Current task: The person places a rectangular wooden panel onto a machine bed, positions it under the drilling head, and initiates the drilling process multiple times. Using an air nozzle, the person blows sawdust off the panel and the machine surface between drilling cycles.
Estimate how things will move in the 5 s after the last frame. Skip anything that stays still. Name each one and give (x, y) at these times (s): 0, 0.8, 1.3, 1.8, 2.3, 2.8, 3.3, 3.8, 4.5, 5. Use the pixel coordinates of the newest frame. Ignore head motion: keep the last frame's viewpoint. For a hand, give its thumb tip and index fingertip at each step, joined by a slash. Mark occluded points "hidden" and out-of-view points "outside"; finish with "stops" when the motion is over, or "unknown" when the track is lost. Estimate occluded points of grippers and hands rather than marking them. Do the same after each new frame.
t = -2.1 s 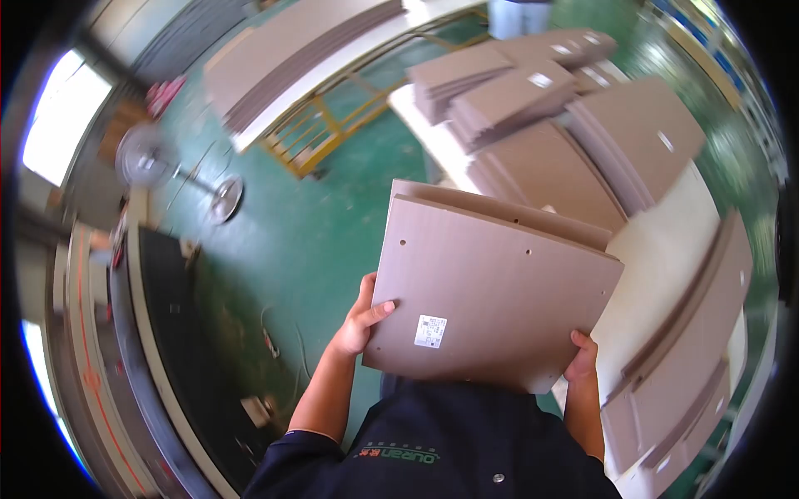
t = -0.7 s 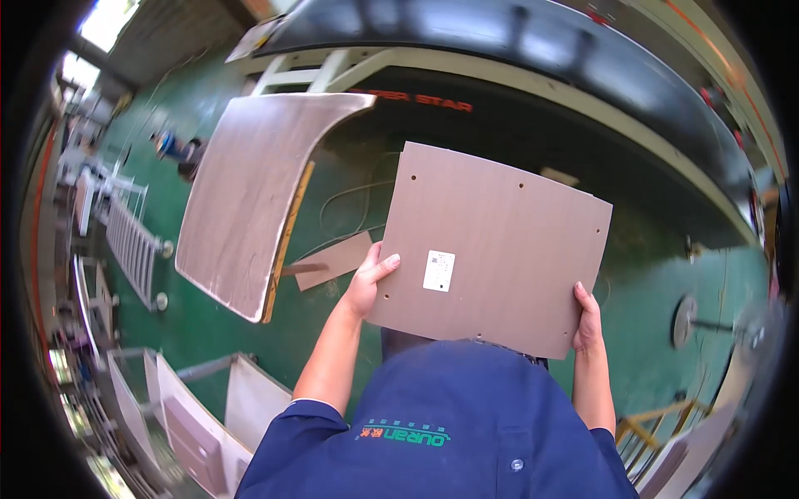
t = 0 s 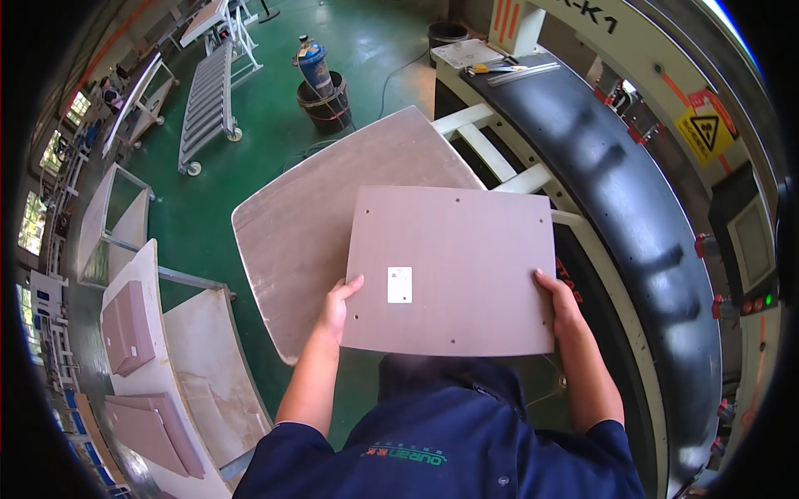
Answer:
pinkish-brown wooden panel with label: (452, 269) (399, 190) (405, 196) (405, 194) (396, 165) (414, 171) (413, 174) (423, 161) (445, 148) (449, 170)
left hand: (362, 280)/(372, 276) (311, 241)/(292, 234) (313, 240)/(305, 246) (334, 230)/(323, 201) (353, 232)/(337, 207) (387, 248)/(367, 216) (387, 251)/(367, 217) (394, 250)/(375, 214) (407, 260)/(391, 222) (357, 222)/(355, 197)
right hand: (538, 274)/(524, 281) (493, 187)/(499, 185) (507, 209)/(508, 208) (502, 215)/(506, 209) (506, 211)/(511, 203) (527, 209)/(529, 200) (529, 213)/(531, 205) (526, 199)/(530, 191) (525, 174)/(535, 175) (515, 228)/(512, 227)

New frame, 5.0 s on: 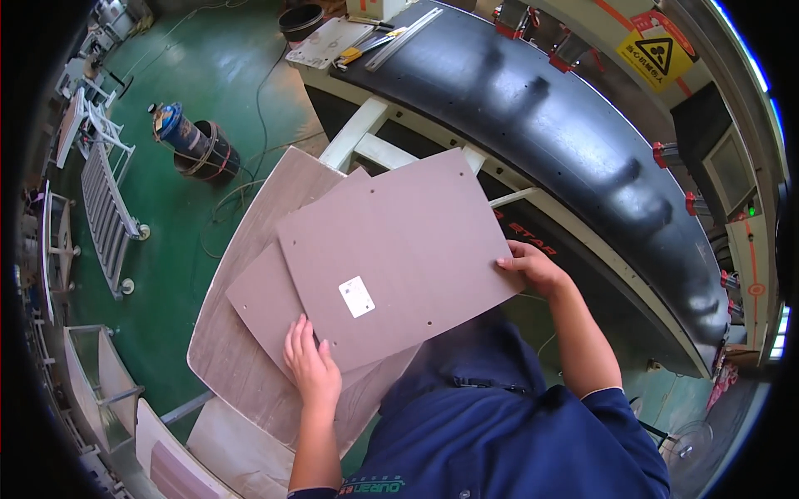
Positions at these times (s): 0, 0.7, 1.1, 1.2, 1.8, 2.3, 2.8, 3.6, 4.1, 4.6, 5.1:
pinkish-brown wooden panel with label: (399, 256) (510, 154) (535, 102) (535, 93) (534, 71) (531, 56) (528, 51) (531, 58) stops
pinkish-brown wooden panel with label: (272, 299) (272, 299) (272, 299) (272, 299) (272, 299) (272, 299) (272, 299) (413, 249) (595, 234) (665, 258) (683, 237)
left hand: (329, 347)/(309, 323) (403, 256)/(380, 233) (414, 247)/(385, 227) (413, 250)/(384, 230) (418, 246)/(390, 228) (422, 247)/(393, 229) (420, 240)/(390, 224) (485, 242)/(482, 219) (455, 249)/(462, 243) (613, 264)/(608, 266) (658, 256)/(652, 253)
right hand: (497, 261)/(490, 253) (579, 196)/(571, 194) (581, 143)/(582, 143) (583, 133)/(594, 125) (561, 117)/(567, 107) (555, 97)/(562, 92) (551, 91)/(556, 86) (501, 222)/(495, 223) (635, 281)/(628, 275) (667, 307)/(662, 304) (671, 275)/(680, 275)

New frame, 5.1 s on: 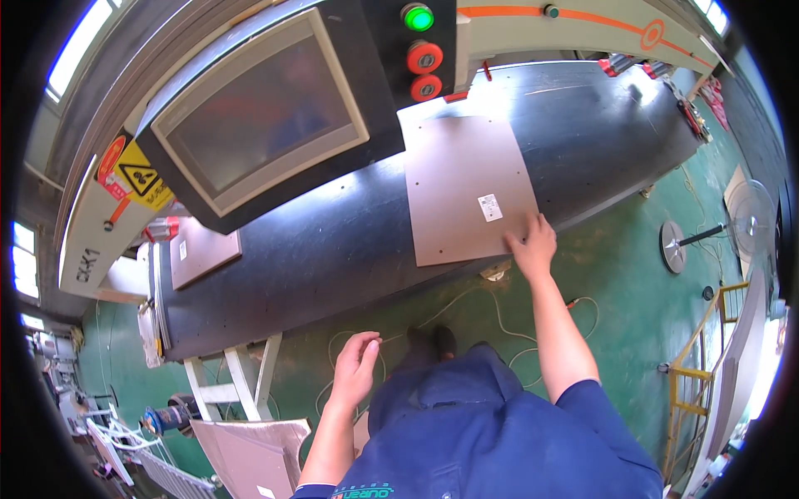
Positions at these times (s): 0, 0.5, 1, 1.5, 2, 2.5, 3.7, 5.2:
pinkish-brown wooden panel with label: (468, 190) (431, 150) (432, 156) (434, 152) (432, 137) (423, 152) (420, 175) (420, 175)
left hand: (374, 344)/(376, 336) (344, 205)/(333, 199) (325, 173)/(298, 183) (400, 176)/(362, 162) (413, 203)/(403, 170) (404, 211)/(381, 186) (414, 456)/(416, 454) (496, 498)/(495, 497)
right hand: (509, 236)/(529, 214) (474, 149)/(493, 130) (442, 88)/(452, 62) (463, 144)/(471, 113) (481, 171)/(476, 154) (473, 180)/(466, 162) (559, 52)/(574, 25) (485, 319)/(482, 322)

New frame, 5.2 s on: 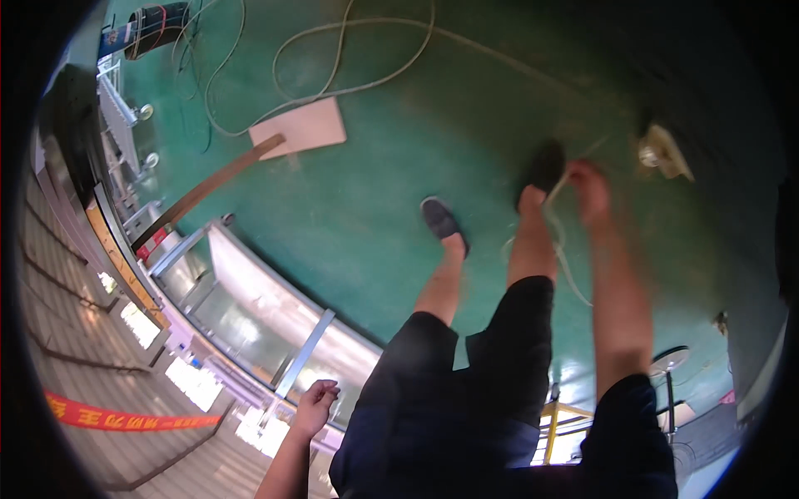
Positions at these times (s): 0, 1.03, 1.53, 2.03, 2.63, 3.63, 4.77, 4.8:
air blow gun with hose: hidden outside outside outside outside (660, 391) hidden hidden
left hand: (334, 394)/(335, 387) (106, 431)/(119, 457) (186, 411)/(192, 387) outside/(348, 498) unknown
right hand: (582, 171)/(574, 167) (557, 414)/(535, 407) outside outside (593, 290)/(585, 290) (671, 384)/(668, 378) unknown

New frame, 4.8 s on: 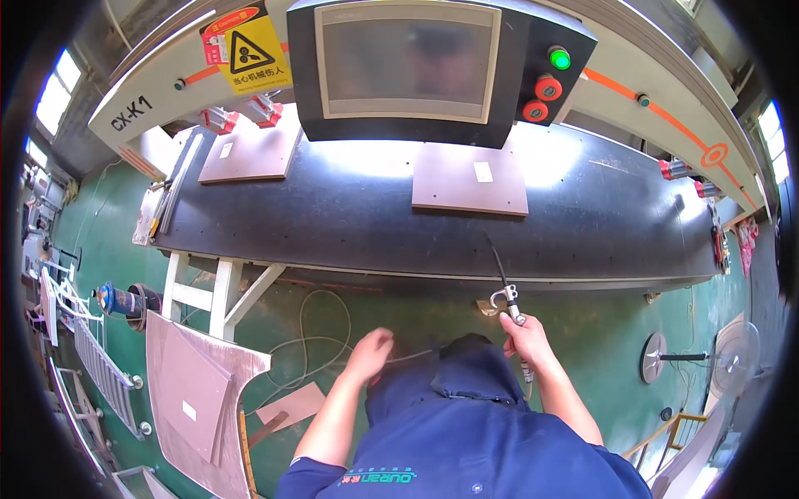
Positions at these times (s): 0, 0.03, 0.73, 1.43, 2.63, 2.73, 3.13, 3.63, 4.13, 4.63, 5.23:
pinkish-brown wooden panel with label: (469, 175) (469, 175) (478, 165) hidden (478, 191) (480, 170) (489, 150) (496, 150) (497, 151) (499, 153) (495, 162)
air blow gun with hose: (512, 303) (512, 304) (557, 285) (548, 295) (560, 301) (561, 297) (553, 300) (571, 259) (562, 264) (556, 267) (550, 269)
left hand: (388, 347)/(387, 341) (398, 333)/(397, 327) (464, 208)/(451, 177) unknown
right hand: (502, 318)/(506, 335) (502, 318)/(505, 335) (550, 296)/(549, 316) (545, 308)/(548, 324) (552, 314)/(552, 328) (551, 309)/(553, 323) (547, 311)/(547, 323) (562, 271)/(562, 286) (554, 275)/(557, 292) (547, 277)/(551, 295) (542, 280)/(547, 296)

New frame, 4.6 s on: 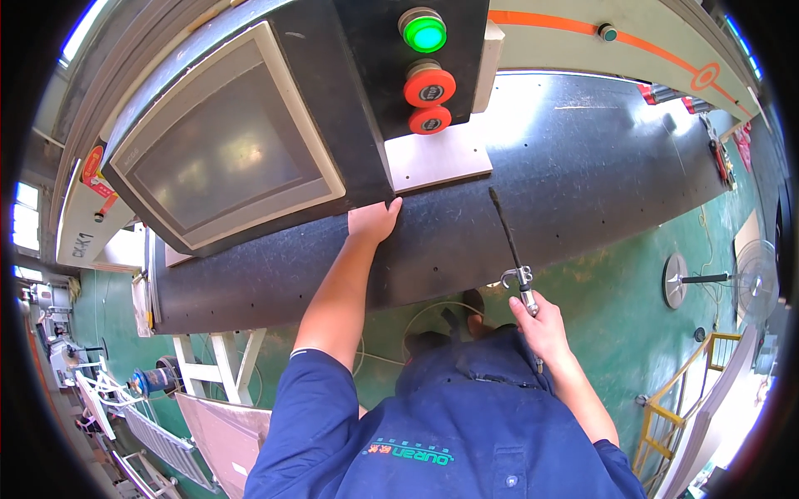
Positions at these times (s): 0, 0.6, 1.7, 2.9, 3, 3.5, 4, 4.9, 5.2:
pinkish-brown wooden panel with label: (176, 257) (176, 257) (176, 257) (176, 257) (176, 257) (176, 257) (176, 257) (166, 277) (162, 302)
pinkish-brown wooden panel with label: (429, 157) (426, 173) (417, 234) (414, 157) (414, 158) (416, 162) (422, 172) stops
air blow gun with hose: (523, 283) (517, 286) (533, 283) (534, 271) (537, 265) (592, 163) (610, 139) (353, 335) (324, 330)
left hand: (399, 202)/(383, 178) (404, 224)/(388, 197) (457, 276)/(432, 238) (410, 190)/(383, 157) unknown
right hand: (513, 301)/(523, 315) (508, 304)/(518, 317) (522, 300)/(530, 313) (525, 288)/(530, 300) (527, 281)/(533, 295) (575, 177)/(571, 208) (595, 150)/(589, 185) (350, 353)/(371, 366) (324, 348)/(347, 359)

